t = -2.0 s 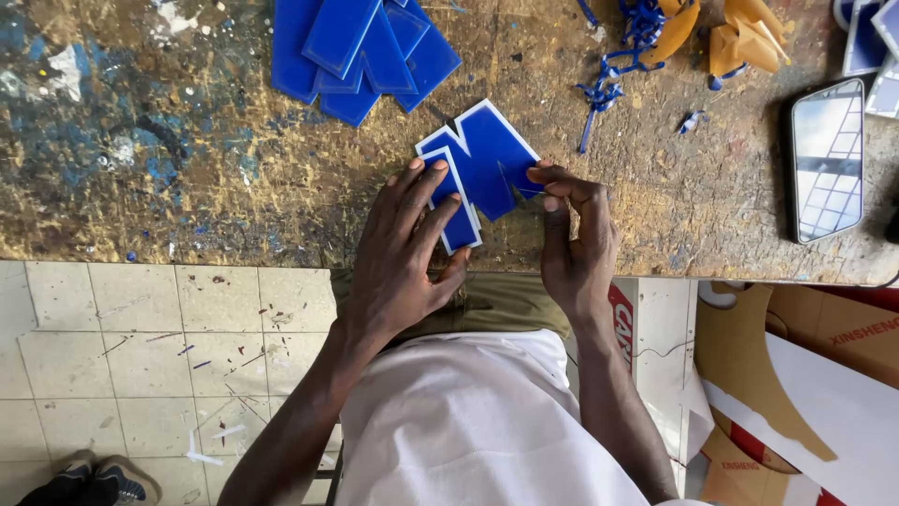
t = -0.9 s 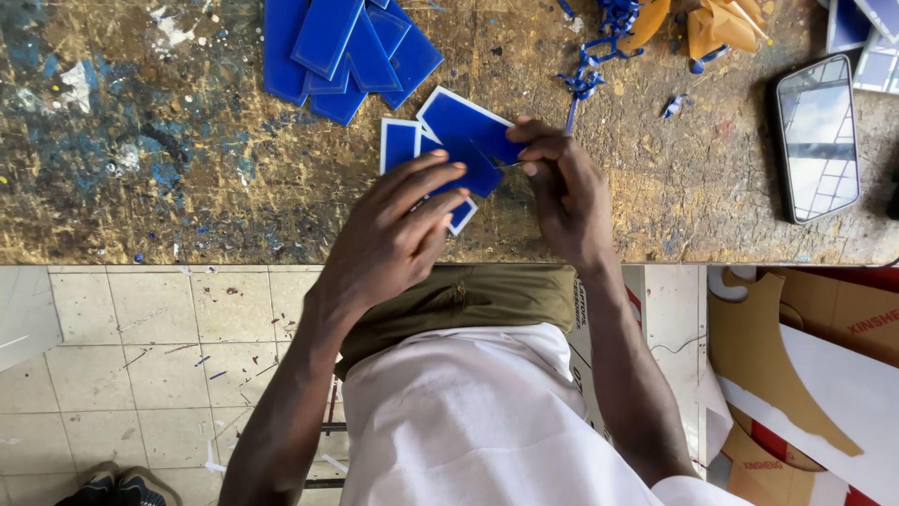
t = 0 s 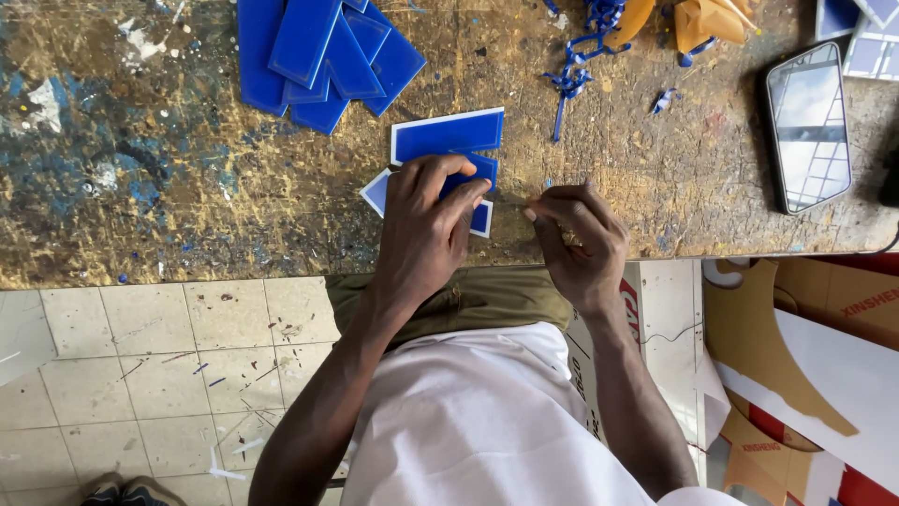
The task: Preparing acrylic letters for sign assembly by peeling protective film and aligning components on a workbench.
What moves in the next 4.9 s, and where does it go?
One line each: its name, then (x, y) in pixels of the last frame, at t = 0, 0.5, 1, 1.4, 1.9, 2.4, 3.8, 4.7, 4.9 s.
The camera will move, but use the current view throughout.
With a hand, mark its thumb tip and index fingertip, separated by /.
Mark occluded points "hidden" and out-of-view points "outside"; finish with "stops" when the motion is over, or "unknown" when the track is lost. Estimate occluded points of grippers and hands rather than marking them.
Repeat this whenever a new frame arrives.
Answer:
small metal cutter blade: (521, 205) (512, 190) (509, 186) (508, 187) (507, 189) (508, 184) (508, 198) (526, 205) (521, 199)
left hand: (473, 193)/(486, 187) (475, 191)/(486, 187) (474, 191)/(485, 187) (475, 189)/(488, 186) (473, 198)/(491, 190) (474, 194)/(492, 186) (476, 189)/(490, 188) (516, 138)/(517, 129) (488, 180)/(498, 175)
right hand: (534, 207)/(528, 205) (522, 198)/(520, 191) (518, 193)/(516, 189) (518, 193)/(515, 190) (511, 193)/(508, 190) (519, 184)/(520, 179) (526, 206)/(521, 199) (544, 204)/(538, 202) (539, 208)/(526, 214)

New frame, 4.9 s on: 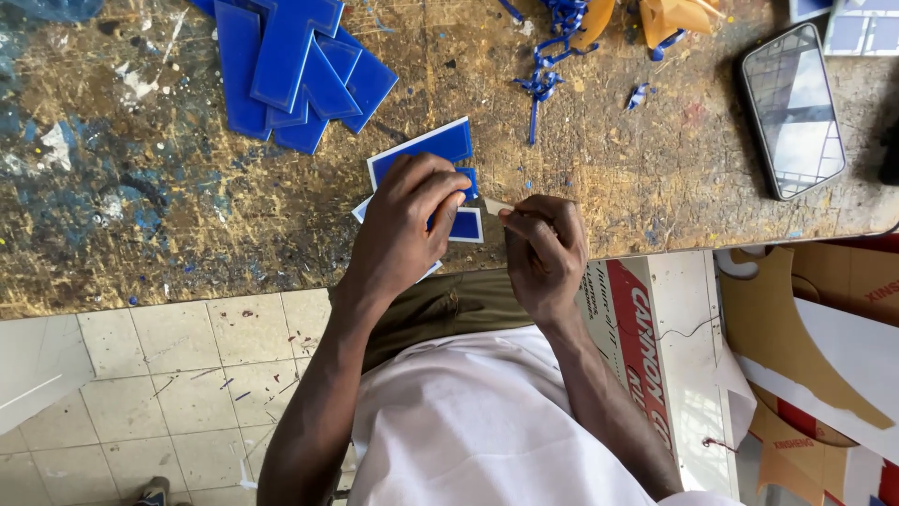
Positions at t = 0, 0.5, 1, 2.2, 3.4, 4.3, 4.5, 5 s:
left hand: (461, 191)/(471, 185) (460, 197)/(472, 184) (462, 199)/(471, 193) (460, 202)/(472, 208) (458, 201)/(470, 206) (462, 204)/(470, 214) stops
right hand: (516, 214)/(503, 221) (502, 217)/(487, 221) (504, 228)/(488, 229) (514, 221)/(490, 214) (519, 234)/(498, 220) (510, 223)/(496, 224) (517, 218)/(497, 218) (500, 219)/(490, 215)

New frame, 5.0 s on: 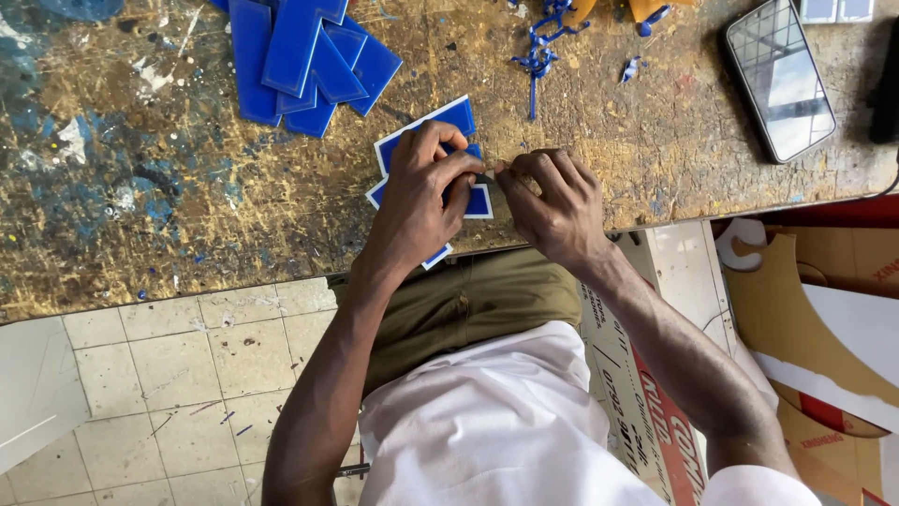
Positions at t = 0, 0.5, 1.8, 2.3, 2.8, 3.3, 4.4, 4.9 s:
small metal cutter blade: (493, 173) (490, 175) (493, 146) (516, 127) (536, 131) (580, 111) (502, 170) (493, 163)
left hand: (468, 171)/(477, 181) (466, 172)/(480, 175) (468, 178)/(492, 144) (466, 193)/(476, 126) (515, 136)/(533, 129) (522, 61)/(563, 27) (468, 172)/(475, 159) (466, 171)/(478, 153)
right hand: (510, 180)/(499, 180) (513, 183)/(500, 184) (515, 149)/(498, 156) (544, 133)/(521, 133) (549, 137)/(541, 136) (585, 117)/(580, 113) (522, 167)/(509, 174) (517, 166)/(505, 172)

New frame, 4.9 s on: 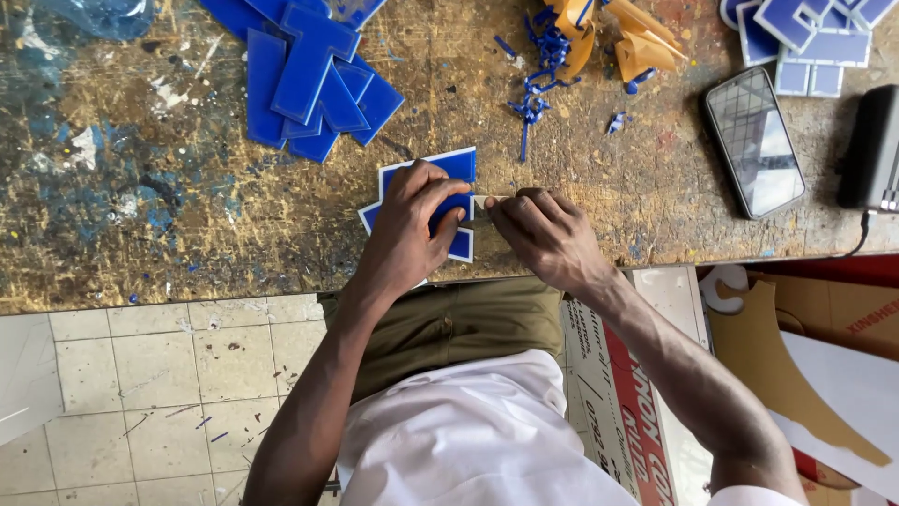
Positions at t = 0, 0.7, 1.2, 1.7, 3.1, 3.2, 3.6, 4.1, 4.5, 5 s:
small metal cutter blade: (483, 201) (482, 199) (481, 199) (482, 203) (486, 198) (486, 199) (479, 188) (488, 197) (482, 208) (515, 181)
left hand: (458, 206)/(471, 191) (458, 205)/(471, 198) (458, 209)/(473, 195) (458, 211)/(473, 197) (457, 208)/(477, 196) (456, 209)/(477, 197) (456, 210)/(475, 188) (457, 214)/(471, 194) (466, 207)/(482, 194) (462, 184)/(478, 187)
right hand: (506, 207)/(494, 211) (500, 207)/(492, 211) (500, 208)/(495, 211) (497, 211)/(494, 215) (505, 203)/(500, 215) (505, 203)/(498, 215) (501, 188)/(491, 198) (509, 199)/(497, 209) (507, 208)/(491, 215) (543, 185)/(520, 186)

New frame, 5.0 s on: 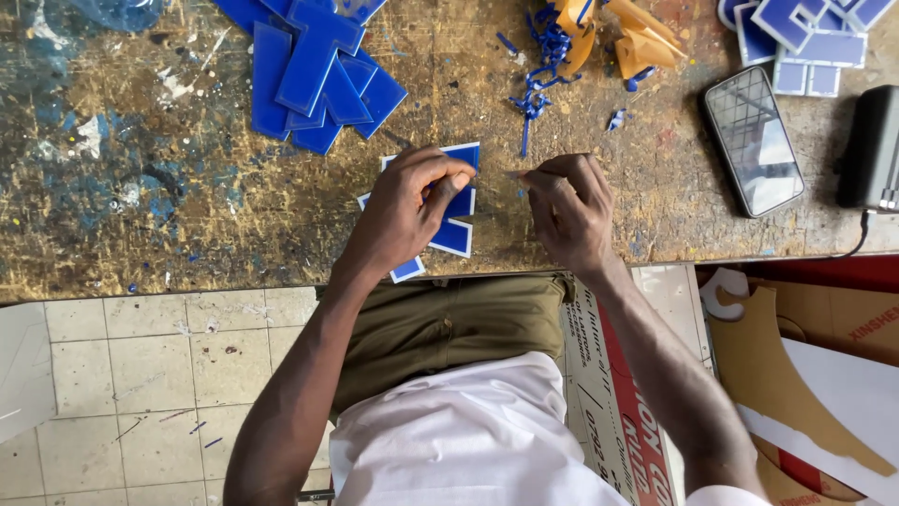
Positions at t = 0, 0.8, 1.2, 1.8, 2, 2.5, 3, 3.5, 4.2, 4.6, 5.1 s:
small metal cutter blade: (514, 174) (566, 142) (570, 145) (518, 161) (511, 154) (505, 147) (506, 148) (501, 151) (503, 154) (499, 164) (510, 151)
left hand: (461, 174)/(478, 178) (504, 131)/(534, 129) (488, 175)/(467, 145) (493, 195)/(476, 151) (492, 182)/(477, 148) (491, 183)/(478, 150) (490, 183)/(478, 152) (491, 179)/(486, 159) (491, 180)/(493, 162) (492, 180)/(492, 162) (488, 161)/(498, 151)
right hand: (542, 179)/(519, 179) (575, 147)/(574, 144) (580, 151)/(579, 147) (525, 171)/(514, 146) (516, 159)/(513, 140) (509, 151)/(506, 141) (511, 152)/(506, 142) (507, 154)/(502, 146) (508, 157)/(503, 149) (507, 162)/(500, 156) (523, 155)/(515, 145)

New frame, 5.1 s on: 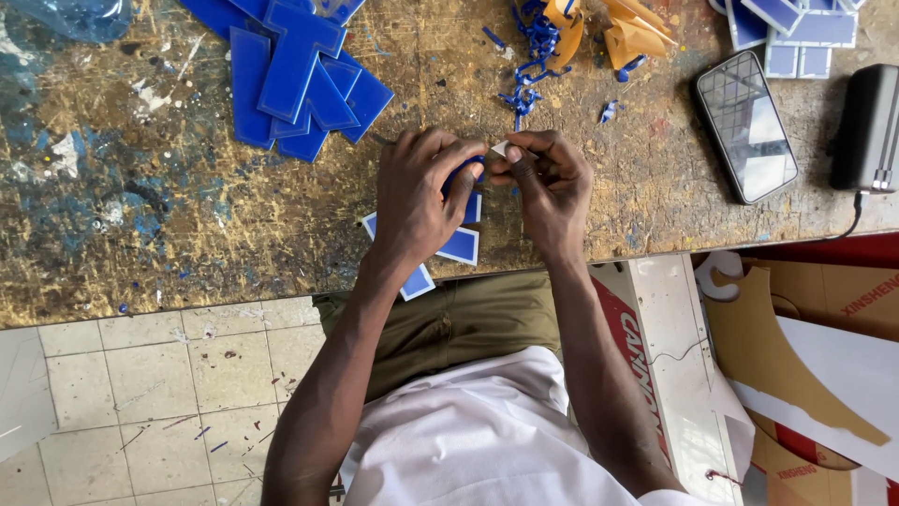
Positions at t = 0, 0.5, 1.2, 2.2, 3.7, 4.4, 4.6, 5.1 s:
small metal cutter blade: (500, 149) (504, 152) (501, 157) (538, 158) (516, 174) (480, 175) stops
left hand: (478, 161)/(488, 150) (470, 156)/(472, 167) (465, 174)/(473, 180) (447, 137)/(471, 136) (467, 182)/(460, 154) (457, 166)/(446, 138) (456, 163)/(449, 140) (459, 162)/(452, 148)
right hand: (513, 153)/(505, 142) (517, 157)/(508, 146) (496, 163)/(487, 138) (551, 170)/(539, 153) (520, 188)/(516, 180) (482, 184)/(488, 174) stops

